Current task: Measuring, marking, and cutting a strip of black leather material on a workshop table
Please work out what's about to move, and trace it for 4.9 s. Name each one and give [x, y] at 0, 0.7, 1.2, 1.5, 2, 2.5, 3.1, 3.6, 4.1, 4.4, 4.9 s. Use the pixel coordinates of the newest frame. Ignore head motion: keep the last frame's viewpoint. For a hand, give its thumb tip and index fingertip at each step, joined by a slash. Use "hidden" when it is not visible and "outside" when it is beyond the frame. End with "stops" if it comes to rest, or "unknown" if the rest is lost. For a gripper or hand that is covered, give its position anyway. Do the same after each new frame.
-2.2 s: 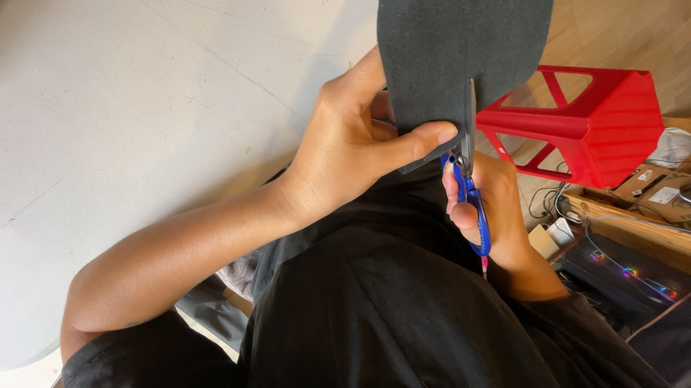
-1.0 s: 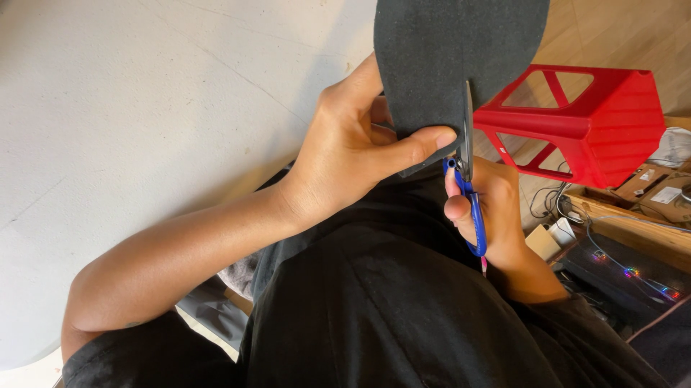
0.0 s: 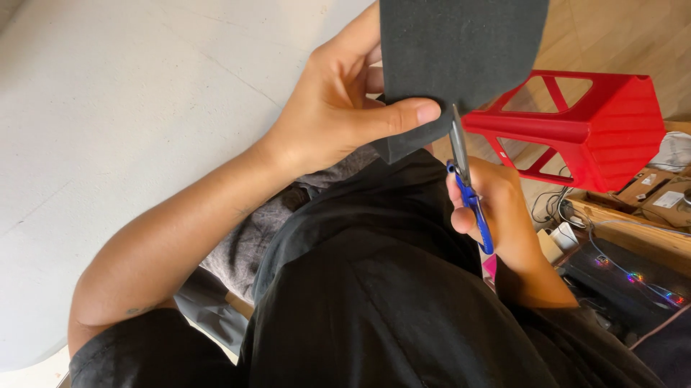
blue-handled scissors: [464, 181] [458, 154] stops
left hand: [438, 109]/[441, 14] [442, 103]/[435, 17] [447, 108]/[438, 19] [445, 109]/[434, 22] [445, 111]/[433, 22] [443, 116]/[432, 27] [440, 125]/[436, 44] [443, 133]/[435, 44] [444, 133]/[436, 49] [444, 135]/[437, 52] [445, 136]/[440, 63]
right hand: [464, 219]/[461, 205] [478, 199]/[436, 179] [471, 198]/[443, 190] [460, 185]/[443, 190] [457, 191]/[445, 193] [447, 183]/[445, 192] [474, 194]/[433, 179] [468, 193]/[436, 184] [462, 188]/[441, 187] [460, 187]/[444, 195] [458, 186]/[443, 193]

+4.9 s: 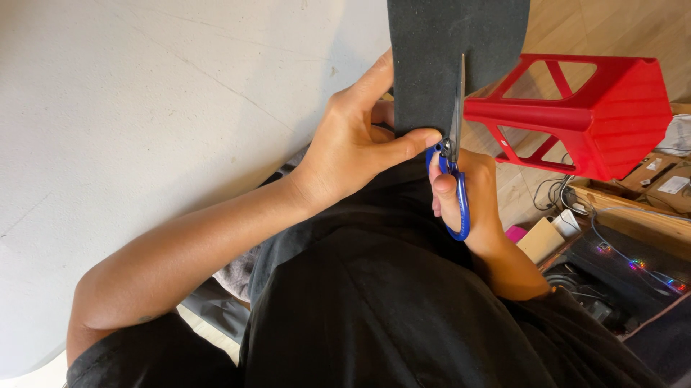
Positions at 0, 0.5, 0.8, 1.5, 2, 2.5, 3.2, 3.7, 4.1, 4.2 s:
blue-handled scissors: [451, 155] [506, 126] [535, 117] [480, 59] [453, 53] [461, 42] [452, 31] [453, 36] [456, 26] [456, 26]
large black leather piece: [448, 57] [486, 19] [502, 21] outside outside outside outside outside outside outside
left hand: [438, 135]/[432, 57] outside outside unknown
right hand: [451, 188]/[439, 192] [496, 163]/[502, 140] [520, 150]/[540, 124] [472, 89]/[490, 94] [456, 76]/[461, 94] [479, 59]/[455, 84] [471, 54]/[442, 70] [462, 56]/[446, 73] [478, 47]/[455, 72] [477, 46]/[456, 73]

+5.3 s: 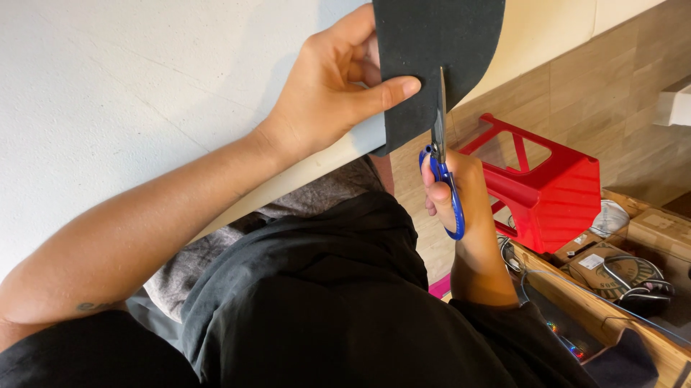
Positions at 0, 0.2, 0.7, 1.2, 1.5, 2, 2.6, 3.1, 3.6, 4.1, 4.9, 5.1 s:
blue-handled scissors: [439, 156] [438, 159] [438, 162] [437, 160] [432, 164] [429, 159] [430, 160] [431, 163] [429, 173] [430, 167] [428, 153] [429, 152]
left hand: [418, 85]/[420, 27] [418, 86]/[418, 27] [417, 92]/[415, 28] [417, 95]/[415, 26] [410, 67]/[407, 21] [418, 87]/[410, 23] [419, 91]/[412, 25] [420, 97]/[412, 25] [417, 88]/[412, 16] [423, 98]/[416, 19] [421, 95]/[411, 21] [422, 97]/[408, 19]
right hand: [443, 191]/[431, 187] [440, 190]/[432, 194] [433, 187]/[432, 195] [430, 186]/[433, 197] [424, 193]/[426, 197] [444, 202]/[415, 188] [430, 190]/[421, 199] [426, 189]/[423, 203] [436, 200]/[418, 208] [418, 199]/[417, 174] [445, 203]/[402, 176] [448, 204]/[401, 178]

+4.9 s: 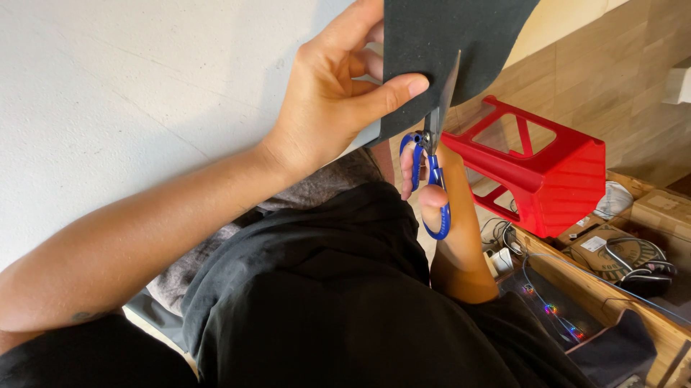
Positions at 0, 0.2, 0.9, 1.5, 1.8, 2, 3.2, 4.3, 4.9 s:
left hand: [422, 84]/[410, 2] [423, 86]/outside [427, 90]/[412, 5] [427, 89]/[413, 8] [427, 88]/[416, 12] [427, 89]/[413, 14] [432, 107]/[416, 5] [428, 109]/[410, 11] [428, 112]/[432, 19]
right hand: [448, 200]/[402, 169] [451, 199]/[402, 170] [442, 196]/[412, 176] [430, 186]/[417, 179] [426, 182]/[419, 183] [424, 184]/[420, 185] [453, 199]/[405, 170] [426, 173]/[413, 180] [450, 193]/[415, 179]

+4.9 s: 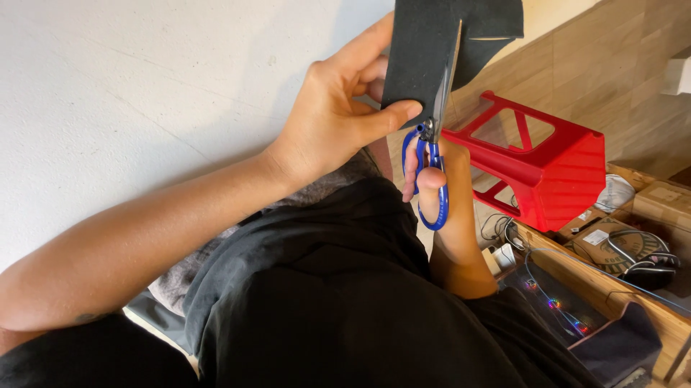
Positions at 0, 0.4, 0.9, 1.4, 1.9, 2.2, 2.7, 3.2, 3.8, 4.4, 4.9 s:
blue-handled scissors: [431, 131] [431, 137] [420, 139] [554, 164] [511, 107] [557, 108] [537, 114] [494, 114] [492, 116] [486, 123] [485, 123]
large black leather piece: [441, 48] [439, 52] [429, 55] [425, 57] [421, 48] [423, 43] [426, 47] [421, 54] stops
left hand: [419, 108]/[420, 15] [418, 112]/[418, 17] [419, 91]/[416, 91] [427, 123]/[420, 91] [407, 131]/[408, 99] [404, 136]/[388, 110] [406, 140]/[393, 111] [406, 160]/[407, 109] [406, 159]/[409, 112] [407, 161]/[402, 115] [402, 161]/[404, 114]
right hand: [441, 186]/[409, 174] [428, 173]/[412, 186] [429, 181]/[402, 188] [586, 198]/[550, 192] [558, 146]/[545, 136] [611, 146]/[596, 134] [588, 142]/[574, 137] [536, 126]/[535, 134] [553, 122]/[527, 143] [526, 145]/[532, 131] [521, 144]/[532, 129]

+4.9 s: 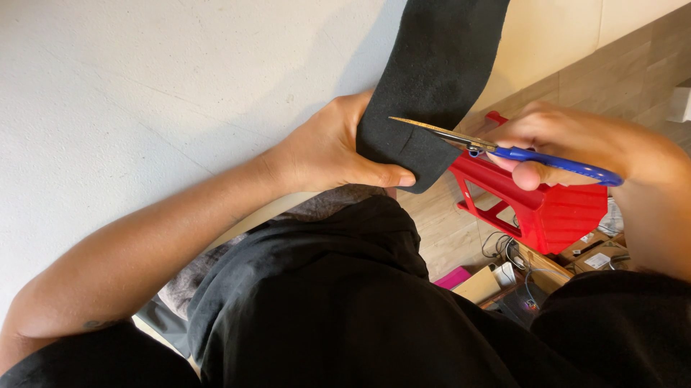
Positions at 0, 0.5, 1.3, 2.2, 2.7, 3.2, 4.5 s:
blue-handled scissors: [490, 149] [487, 150] [592, 157] [624, 225] outside outside [428, 18]
large black leather piece: [436, 80] [438, 82] [430, 67] outside outside outside outside
narrow black leather strip: hidden hidden hidden [460, 215] [543, 225] [534, 214] [103, 208]
left hand: [408, 182]/[412, 138] [400, 187]/[410, 140] [411, 171]/[419, 106] [355, 44]/[362, 70] unknown
right hand: [524, 172]/[535, 156] [511, 177]/[530, 168] [614, 215]/[574, 170] [516, 218]/[547, 192] [595, 221]/[621, 226] [611, 222]/[640, 227] [426, 72]/[458, 28]

